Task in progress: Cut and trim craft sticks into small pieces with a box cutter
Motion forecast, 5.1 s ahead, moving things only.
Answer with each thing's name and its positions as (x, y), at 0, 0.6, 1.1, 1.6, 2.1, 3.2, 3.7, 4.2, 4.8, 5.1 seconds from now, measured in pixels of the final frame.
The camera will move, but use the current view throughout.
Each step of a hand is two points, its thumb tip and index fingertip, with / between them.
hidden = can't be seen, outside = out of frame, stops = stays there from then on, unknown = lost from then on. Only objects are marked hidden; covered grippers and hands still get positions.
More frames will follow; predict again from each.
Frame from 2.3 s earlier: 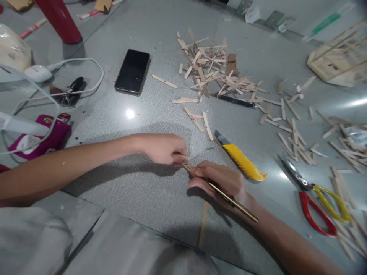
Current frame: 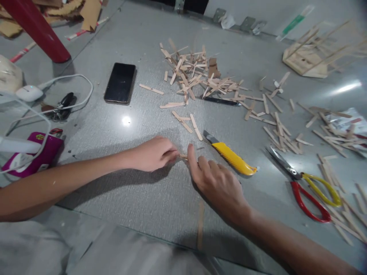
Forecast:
right hand: (204, 164)/(189, 154) (203, 166)/(196, 167) (197, 161)/(193, 161) (196, 163)/(189, 156) (196, 164)/(187, 153) (200, 167)/(186, 152) (199, 167)/(185, 153) (200, 169)/(185, 154) stops

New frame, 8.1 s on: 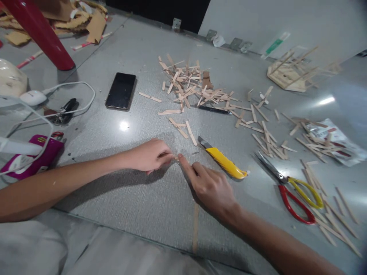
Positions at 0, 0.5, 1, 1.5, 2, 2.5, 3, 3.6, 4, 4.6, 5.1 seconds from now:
wooden craft stick: (177, 158) (175, 160) (176, 162) (176, 162) (176, 161) (176, 160) (176, 161) (176, 161) (175, 161) (177, 160) (185, 154)
left hand: (175, 159)/(161, 169) (175, 160)/(160, 169) (173, 161)/(160, 170) (173, 160)/(159, 170) (173, 160)/(160, 170) (174, 159)/(158, 169) (174, 159)/(159, 169) (174, 159)/(160, 169) (173, 159)/(160, 169) (176, 159)/(162, 169) (172, 157)/(168, 164)
right hand: (195, 171)/(180, 157) (193, 172)/(179, 159) (196, 172)/(180, 160) (197, 170)/(180, 158) (197, 174)/(182, 160) (195, 171)/(180, 157) (195, 172)/(181, 157) (197, 170)/(182, 157) (197, 171)/(180, 157) (195, 173)/(181, 156) (189, 165)/(190, 165)

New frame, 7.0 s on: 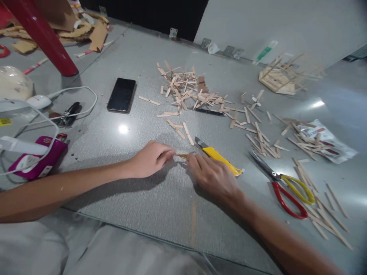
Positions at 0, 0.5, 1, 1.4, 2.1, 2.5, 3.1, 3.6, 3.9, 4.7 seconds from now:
slim gold craft knife: (184, 156) (185, 158) (181, 161) (180, 161) (180, 159) (179, 157) (182, 157) (192, 157) (183, 159) (181, 160)

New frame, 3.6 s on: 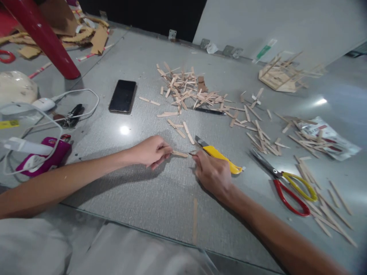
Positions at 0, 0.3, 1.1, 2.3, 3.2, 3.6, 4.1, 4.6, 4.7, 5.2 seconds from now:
slim gold craft knife: (192, 155) (183, 158) (182, 159) (182, 159) (182, 159) (182, 159) (182, 159) (181, 159) stops
right hand: (192, 155)/(193, 163) (187, 158)/(192, 164) (187, 160)/(192, 167) (185, 160)/(192, 166) (187, 159)/(192, 165) (186, 159)/(192, 165) (187, 159)/(192, 166) (190, 160)/(193, 168) (192, 162)/(192, 169) (188, 160)/(189, 165)

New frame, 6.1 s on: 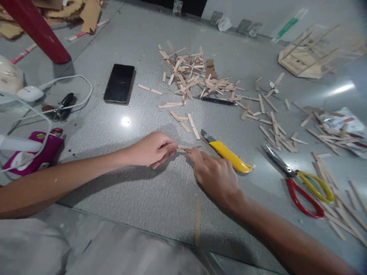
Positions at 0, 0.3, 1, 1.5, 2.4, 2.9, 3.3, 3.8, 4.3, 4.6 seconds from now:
wooden craft stick: (184, 148) (190, 148) (190, 147) (186, 146) (179, 154) (180, 155) (180, 154) (186, 149) (191, 156) (192, 156)
slim gold craft knife: (188, 151) (193, 150) (192, 153) (187, 151) (181, 155) (183, 155) (182, 154) (199, 146) (209, 164) (208, 161)
left hand: (178, 147)/(170, 162) (185, 155)/(177, 168) (181, 153)/(172, 166) (179, 152)/(167, 166) (172, 156)/(162, 164) (175, 153)/(163, 164) (176, 153)/(163, 163) (178, 150)/(168, 161) (184, 154)/(188, 161) (180, 156)/(189, 157)
right hand: (190, 155)/(194, 160) (193, 154)/(195, 158) (193, 156)/(197, 163) (194, 154)/(195, 158) (189, 157)/(190, 162) (184, 156)/(189, 160) (184, 155)/(190, 160) (197, 150)/(194, 155) (209, 158)/(195, 156) (208, 155)/(195, 156)

